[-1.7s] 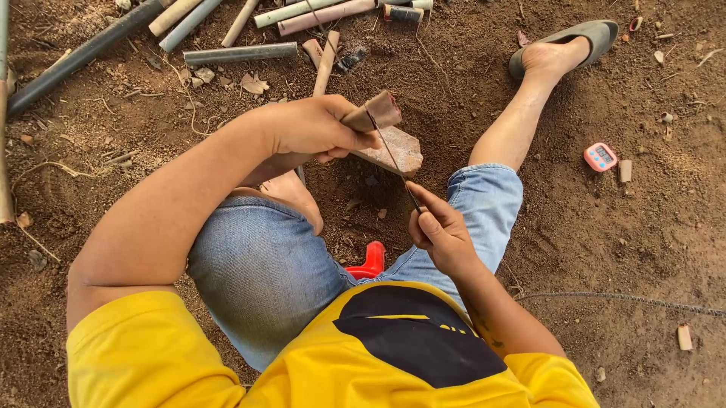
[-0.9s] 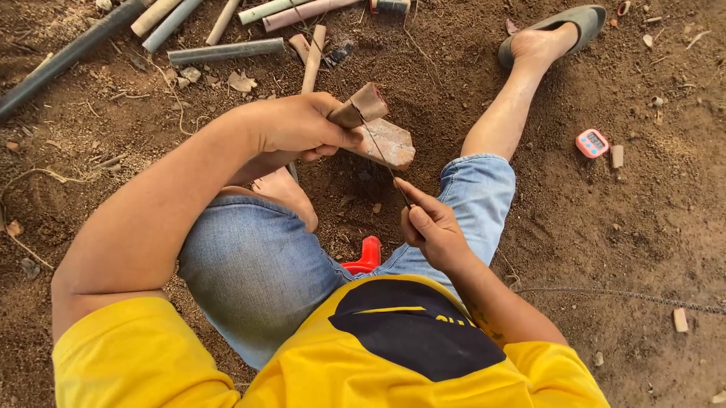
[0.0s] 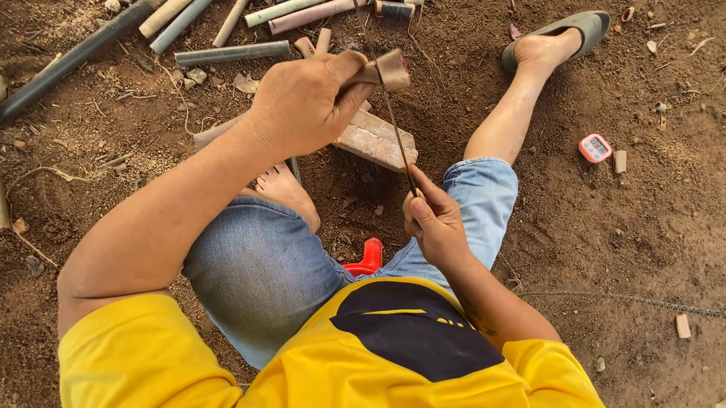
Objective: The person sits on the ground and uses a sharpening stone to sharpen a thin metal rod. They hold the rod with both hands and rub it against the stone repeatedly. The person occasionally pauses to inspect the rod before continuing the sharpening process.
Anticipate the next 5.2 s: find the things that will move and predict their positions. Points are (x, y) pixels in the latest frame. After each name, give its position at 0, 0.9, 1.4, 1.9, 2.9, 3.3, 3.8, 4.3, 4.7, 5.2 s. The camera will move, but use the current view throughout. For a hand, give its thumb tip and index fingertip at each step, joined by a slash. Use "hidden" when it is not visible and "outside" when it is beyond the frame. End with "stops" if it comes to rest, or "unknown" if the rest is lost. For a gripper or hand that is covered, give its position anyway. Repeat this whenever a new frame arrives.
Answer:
brown plastic pipe with flattened, notched end: (366, 74) (348, 57) (355, 68) (370, 82) (346, 70) (344, 70) (365, 92) (371, 89) (363, 83) (365, 86)
long thin metal blade: (386, 96) (378, 106) (372, 93) (382, 91) (367, 98) (364, 106) (381, 110) (385, 107) (379, 107) (380, 105)
left hand: (370, 83)/(358, 79) (351, 68)/(345, 75) (357, 79)/(353, 83) (377, 93)/(363, 86) (358, 87)/(343, 71) (350, 88)/(340, 66) (373, 111)/(355, 83) (379, 106)/(358, 82) (371, 101)/(357, 71) (374, 102)/(356, 80)
right hand: (413, 202)/(411, 167) (412, 198)/(407, 168) (411, 198)/(406, 167) (416, 188)/(411, 157) (402, 207)/(388, 194) (398, 216)/(384, 204) (400, 206)/(385, 193) (402, 207)/(387, 193) (398, 215)/(383, 200) (400, 219)/(387, 202)

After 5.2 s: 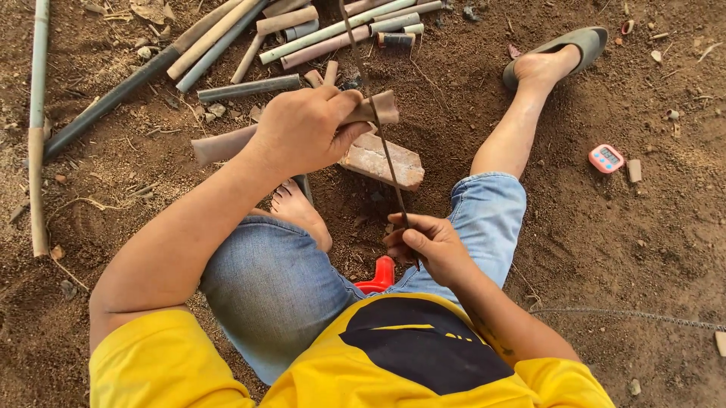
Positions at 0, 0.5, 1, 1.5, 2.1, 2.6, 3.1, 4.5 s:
brown plastic pipe with flattened, notched end: (361, 111) (364, 114) (372, 120) (349, 99) (374, 123) (365, 111) (348, 93) (359, 102)
left hand: (370, 125)/(353, 106) (370, 128)/(355, 110) (377, 135)/(368, 108) (362, 113)/(348, 92) (381, 136)/(366, 120) (371, 125)/(358, 115) (360, 108)/(340, 84) (366, 116)/(356, 94)
right hand: (403, 234)/(391, 218) (402, 229)/(390, 214) (404, 218)/(391, 202) (403, 230)/(389, 213) (408, 219)/(393, 201) (404, 222)/(390, 206) (406, 228)/(390, 214) (412, 222)/(394, 210)

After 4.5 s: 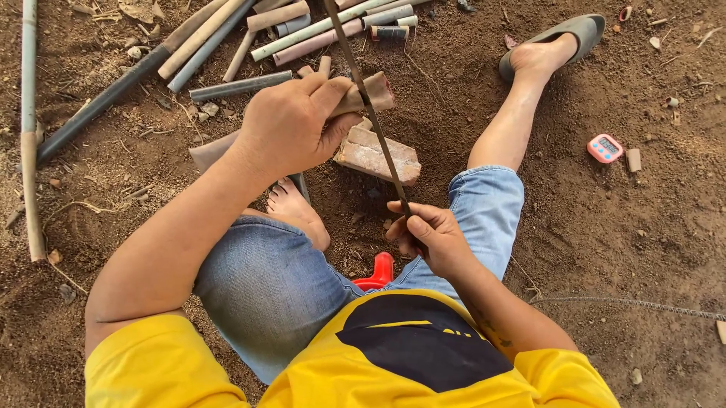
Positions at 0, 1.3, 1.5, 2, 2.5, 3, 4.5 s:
brown plastic pipe with flattened, notched end: (351, 99) (331, 90) (338, 95) (340, 97) (337, 90) (342, 94) (358, 109)
long thin metal blade: (372, 117) (389, 111) (377, 112) (360, 111) stops
left hand: (358, 113)/(347, 91) (346, 102)/(326, 94) (350, 105)/(331, 111) (352, 113)/(331, 106) (348, 102)/(328, 101) (349, 103)/(328, 99) (363, 122)/(350, 124)
right hand: (408, 219)/(390, 207) (424, 216)/(406, 200) (419, 214)/(398, 202) (407, 209)/(398, 179) (405, 208)/(396, 181) (405, 205)/(397, 178) (405, 202)/(385, 189)

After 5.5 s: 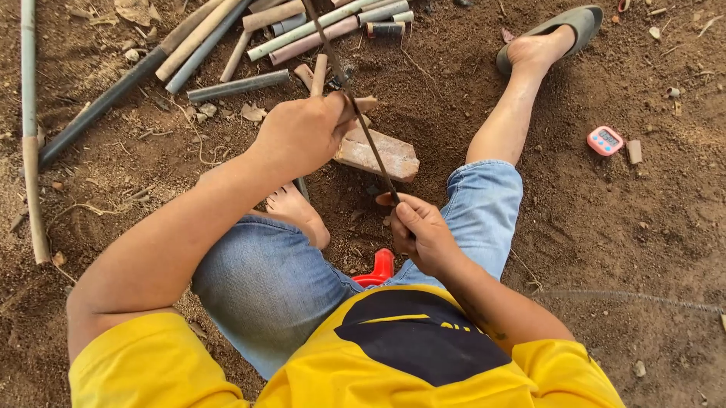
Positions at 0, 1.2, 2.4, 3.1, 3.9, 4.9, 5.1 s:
brown plastic pipe with flattened, notched end: (346, 109) (346, 117) (355, 122) (334, 103) (311, 92) (317, 95) (341, 111)
long thin metal blade: (358, 116) (362, 127) (367, 127) (358, 135) (350, 131) (352, 127) (362, 123)
left hand: (351, 124)/(333, 120) (350, 128)/(332, 131) (352, 131)/(339, 134) (337, 111)/(319, 111) (316, 96)/(306, 100) (329, 99)/(316, 109) (344, 110)/(332, 118)
right hand: (399, 204)/(381, 195) (392, 206)/(375, 204) (390, 204)/(372, 200) (386, 216)/(369, 210) (393, 211)/(377, 201) (396, 211)/(387, 182) (398, 203)/(390, 174)

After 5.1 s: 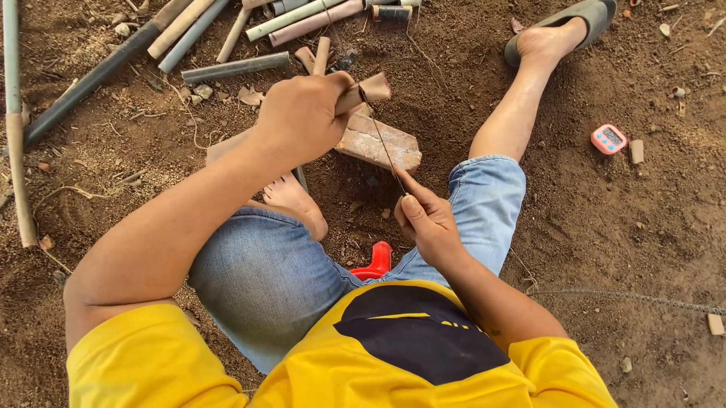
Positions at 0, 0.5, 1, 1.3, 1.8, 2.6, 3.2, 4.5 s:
brown plastic pipe with flattened, notched end: (349, 99) (345, 95) (338, 87) (350, 97) (353, 107) (353, 104) (362, 108) (366, 97)
long thin metal blade: (370, 112) (369, 114) (365, 115) (373, 115) (371, 116) (372, 111) (384, 120) (383, 113)
left hand: (352, 98)/(339, 106) (337, 111)/(340, 111) (349, 90)/(333, 100) (353, 103)/(339, 113) (351, 115)/(342, 116) (358, 113)/(333, 123) (372, 112)/(360, 106) (374, 102)/(365, 87)
right hand: (404, 198)/(397, 167) (405, 200)/(396, 170) (400, 208)/(388, 182) (403, 202)/(390, 178) (403, 200)/(387, 180) (423, 211)/(403, 204) (412, 218)/(400, 205) (421, 213)/(399, 194)

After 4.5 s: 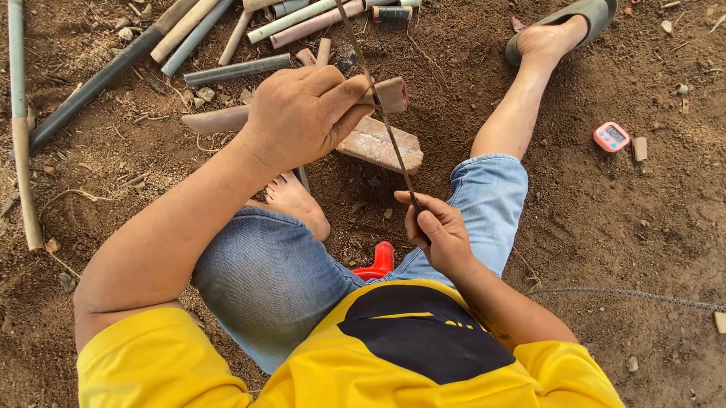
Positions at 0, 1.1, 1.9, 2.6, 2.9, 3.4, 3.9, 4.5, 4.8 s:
brown plastic pipe with flattened, notched end: (365, 97) (350, 84) (345, 77) (352, 81) (359, 93) (352, 86) (361, 97) stops
left hand: (373, 102)/(364, 87) (355, 80)/(345, 78) (348, 73)/(338, 73) (354, 79)/(337, 87) (362, 88)/(349, 85) (351, 80)/(342, 82) (364, 94)/(347, 99) (356, 88)/(343, 91) (359, 89)/(343, 96)
right hand: (421, 213)/(400, 194) (412, 210)/(393, 189) (408, 211)/(390, 192) (412, 211)/(391, 192) (408, 207)/(388, 190) (410, 210)/(389, 193) (410, 206)/(388, 189) stops

